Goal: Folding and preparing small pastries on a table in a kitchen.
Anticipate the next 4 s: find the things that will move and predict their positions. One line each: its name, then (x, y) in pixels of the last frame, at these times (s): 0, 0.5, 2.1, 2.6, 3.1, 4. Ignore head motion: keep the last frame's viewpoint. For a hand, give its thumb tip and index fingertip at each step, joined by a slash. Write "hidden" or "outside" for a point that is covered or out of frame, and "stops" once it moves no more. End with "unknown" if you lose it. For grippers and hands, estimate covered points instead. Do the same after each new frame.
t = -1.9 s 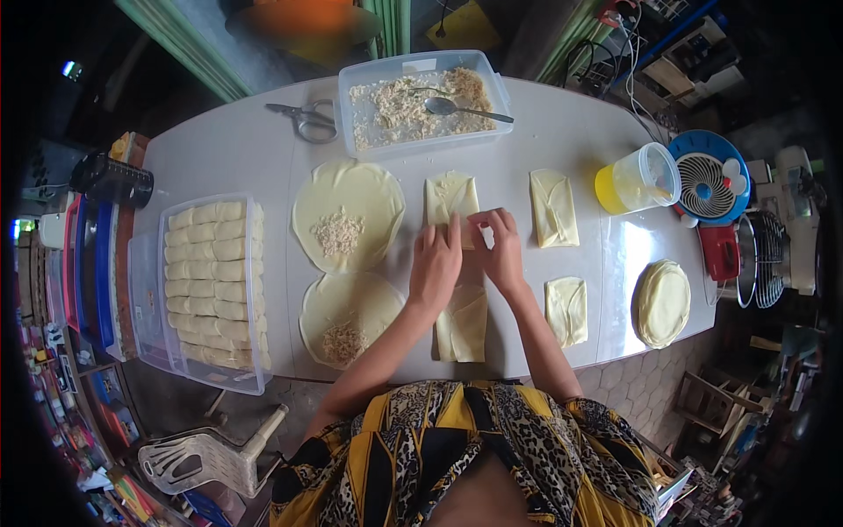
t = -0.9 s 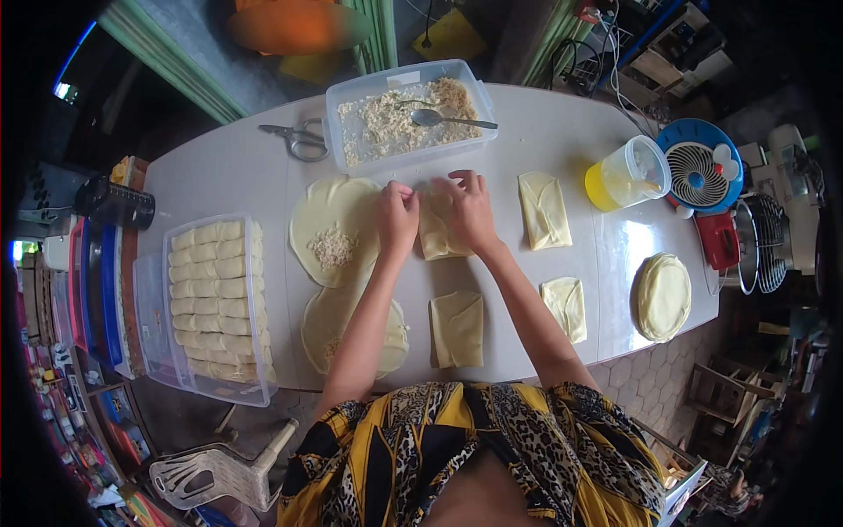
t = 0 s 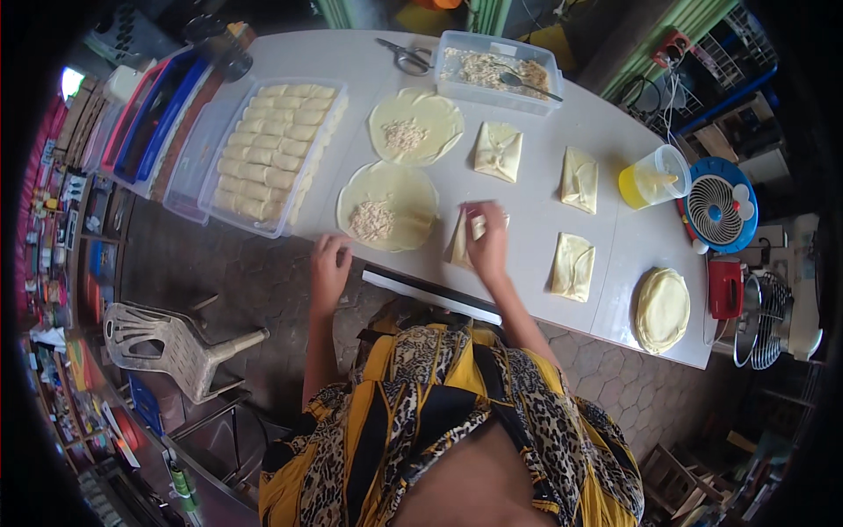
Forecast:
left hand: (349, 248)/(348, 239) (364, 246)/(364, 241) (356, 201)/(350, 193) (349, 200)/(345, 200) (378, 199)/(373, 196) (373, 182)/(377, 174)
right hand: (468, 219)/(466, 209) (441, 228)/(440, 219) (381, 236)/(384, 209) (438, 233)/(447, 234) (425, 217)/(430, 217) (390, 201)/(395, 198)

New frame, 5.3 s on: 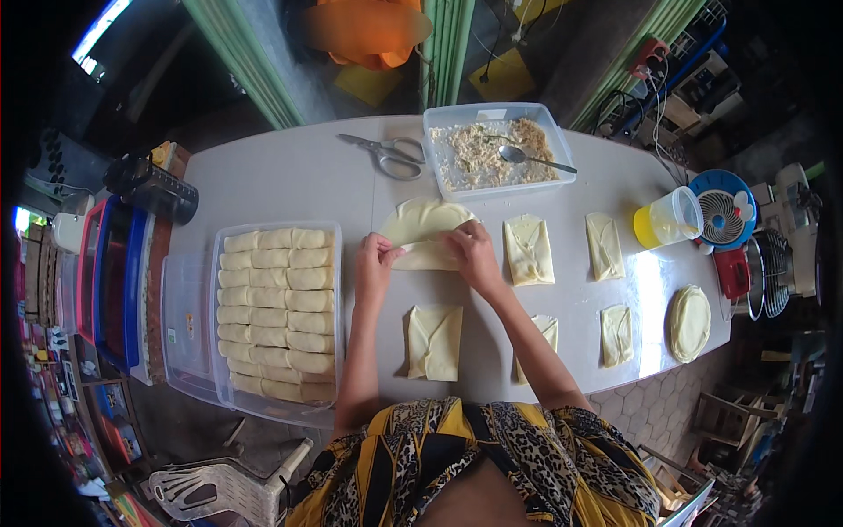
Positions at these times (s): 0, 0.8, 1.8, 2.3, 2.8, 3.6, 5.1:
yellow and green pastry brush: (680, 228) (680, 228) (680, 228) (680, 228) (680, 228) (708, 207) (653, 357)
left hand: (401, 249)/(386, 246) (381, 247)/(371, 248) (408, 243)/(411, 237) (428, 249)/(420, 249) (397, 228)/(384, 222) (523, 327)/(513, 324) (603, 377)/(602, 366)
right hand: (448, 245)/(447, 235) (485, 249)/(487, 252) (431, 246)/(436, 239) (486, 170)/(491, 187) (489, 199)/(510, 194) (704, 202)/(702, 199) (633, 374)/(636, 363)

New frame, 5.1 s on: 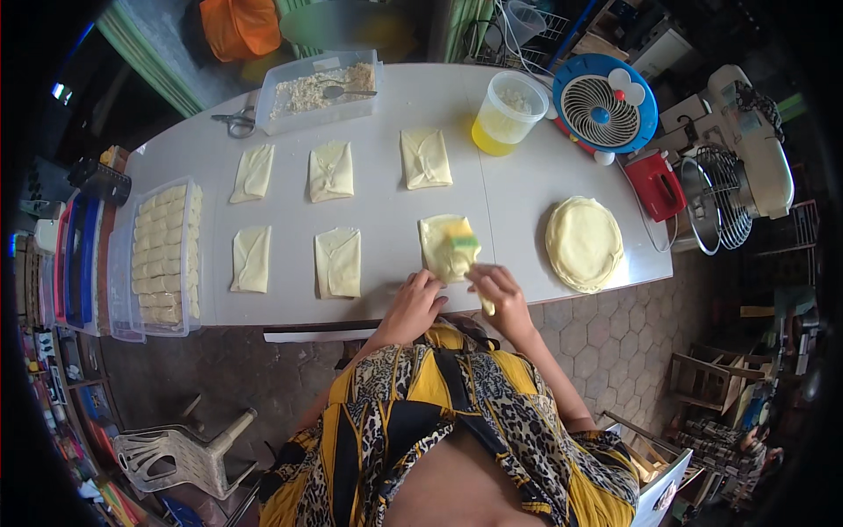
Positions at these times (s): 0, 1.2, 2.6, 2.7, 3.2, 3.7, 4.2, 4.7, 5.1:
yellow and green pastry brush: (472, 261) (448, 142) (293, 267) (309, 237) (283, 142) (276, 159) (336, 155) (291, 155) (283, 159)
left hand: (443, 299)/(441, 286) (383, 288)/(381, 278) (261, 289)/(261, 282) (257, 287)/(257, 280) (242, 279)/(243, 274) (242, 270)/(243, 263) (244, 275)/(246, 269) (253, 278)/(255, 272) unknown
right hand: (479, 295)/(469, 276) (463, 156)/(458, 150) (376, 285)/(369, 275) (401, 239)/(400, 234) (351, 158)/(342, 149) (341, 193)/(326, 181) (408, 153)/(403, 155) (357, 176)/(342, 164) (349, 186)/(331, 171)

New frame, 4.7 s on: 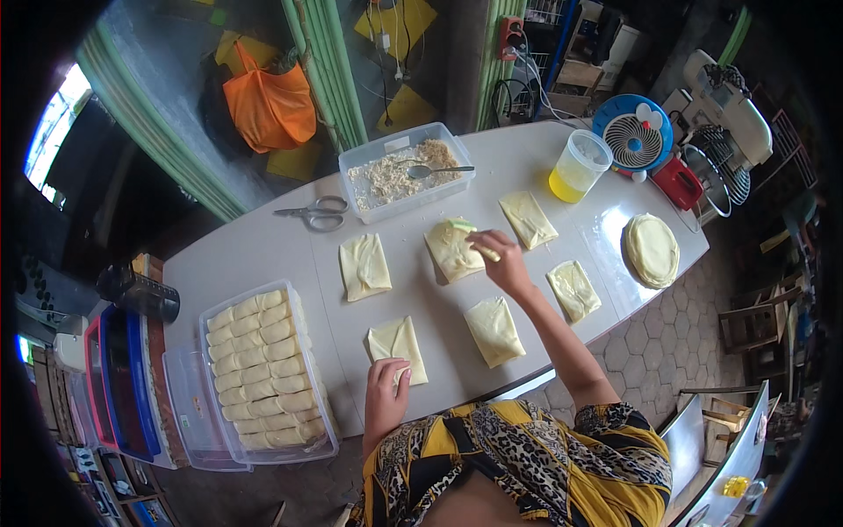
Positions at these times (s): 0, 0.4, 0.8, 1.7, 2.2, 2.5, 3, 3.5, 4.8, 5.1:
yellow and green pastry brush: (474, 238) (466, 245) (487, 273) (613, 149) (499, 216) (381, 271) (365, 280) (403, 266) (404, 358) (411, 363)
right hand: (486, 250)/(474, 241) (484, 260)/(466, 250) (502, 292)/(489, 283) (623, 146)/(621, 143) (530, 215)/(521, 209) (400, 285)/(383, 277) (382, 292)/(360, 284) (409, 250)/(406, 254) (410, 380)/(408, 373) (423, 391)/(411, 382)

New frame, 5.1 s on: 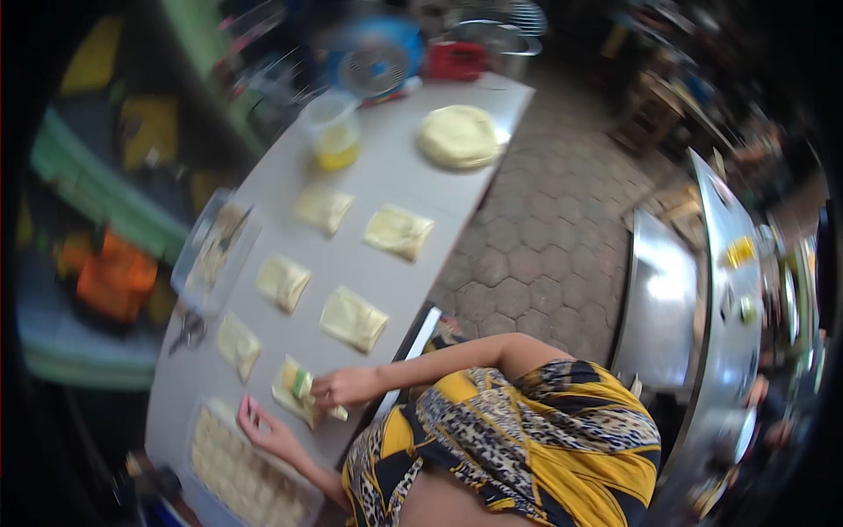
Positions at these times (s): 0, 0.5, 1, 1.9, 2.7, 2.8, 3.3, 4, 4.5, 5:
pale yellow filled pastry wrapper: (398, 232) (398, 232) (398, 232) (398, 232) (398, 232) (390, 243) (384, 244) (401, 242) (394, 236) (386, 238)
yellow and green pastry brush: (315, 393) (321, 387) (320, 207) (331, 121) stops
left hand: (251, 407)/(244, 399) (297, 427)/(291, 424) (292, 373)/(290, 369) (387, 276)/(379, 265) (405, 273)/(398, 269) (418, 274)/(405, 266) (397, 263)/(392, 261) (417, 265)/(401, 258) (391, 250)/(382, 250) (387, 255)/(374, 251)
right hand: (340, 408)/(323, 408) (343, 382)/(325, 389) (331, 225)/(311, 212) (382, 212)/(381, 196) (436, 232)/(431, 223) (430, 251)/(416, 236) (407, 242)/(399, 238) (428, 244)/(411, 235) (402, 231)/(390, 224) (401, 236)/(386, 227)

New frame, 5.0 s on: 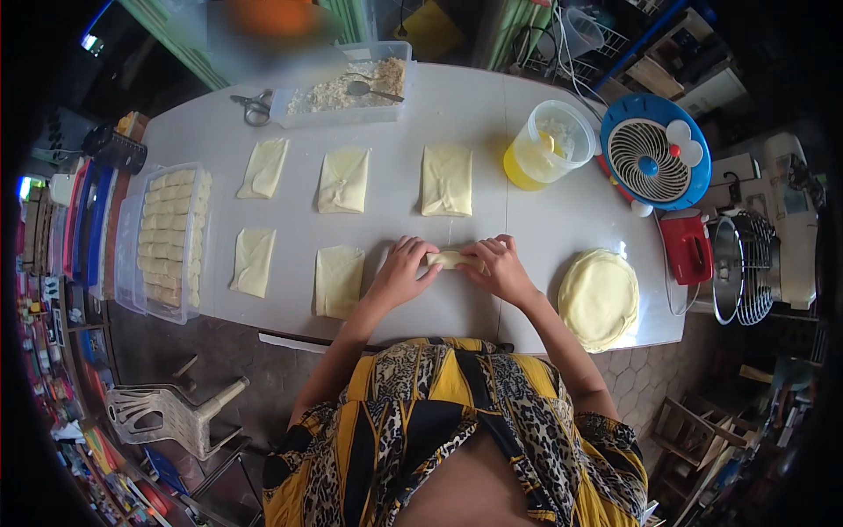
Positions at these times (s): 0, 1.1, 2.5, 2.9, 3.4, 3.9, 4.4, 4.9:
pale yellow filled pastry wrapper: (253, 262) (253, 262) (253, 262) (253, 262) (264, 250) (272, 243) (275, 236) (269, 229)
pale yellow filled pastry wrapper: (452, 260) (417, 256) (153, 262) hidden hidden hidden hidden hidden
left hand: (438, 266)/(435, 251) (415, 244)/(418, 219) (177, 270)/(172, 260) (170, 276)/(165, 268) (267, 286)/(265, 272) (272, 251)/(268, 243) (273, 246)/(268, 236) (274, 237)/(269, 219)
right hand: (465, 271)/(467, 251) (426, 255)/(423, 241) (173, 265)/(167, 254) (184, 261)/(172, 242) (288, 289)/(280, 275) (293, 255)/(289, 241) (292, 254)/(292, 235) (289, 242)/(288, 224)

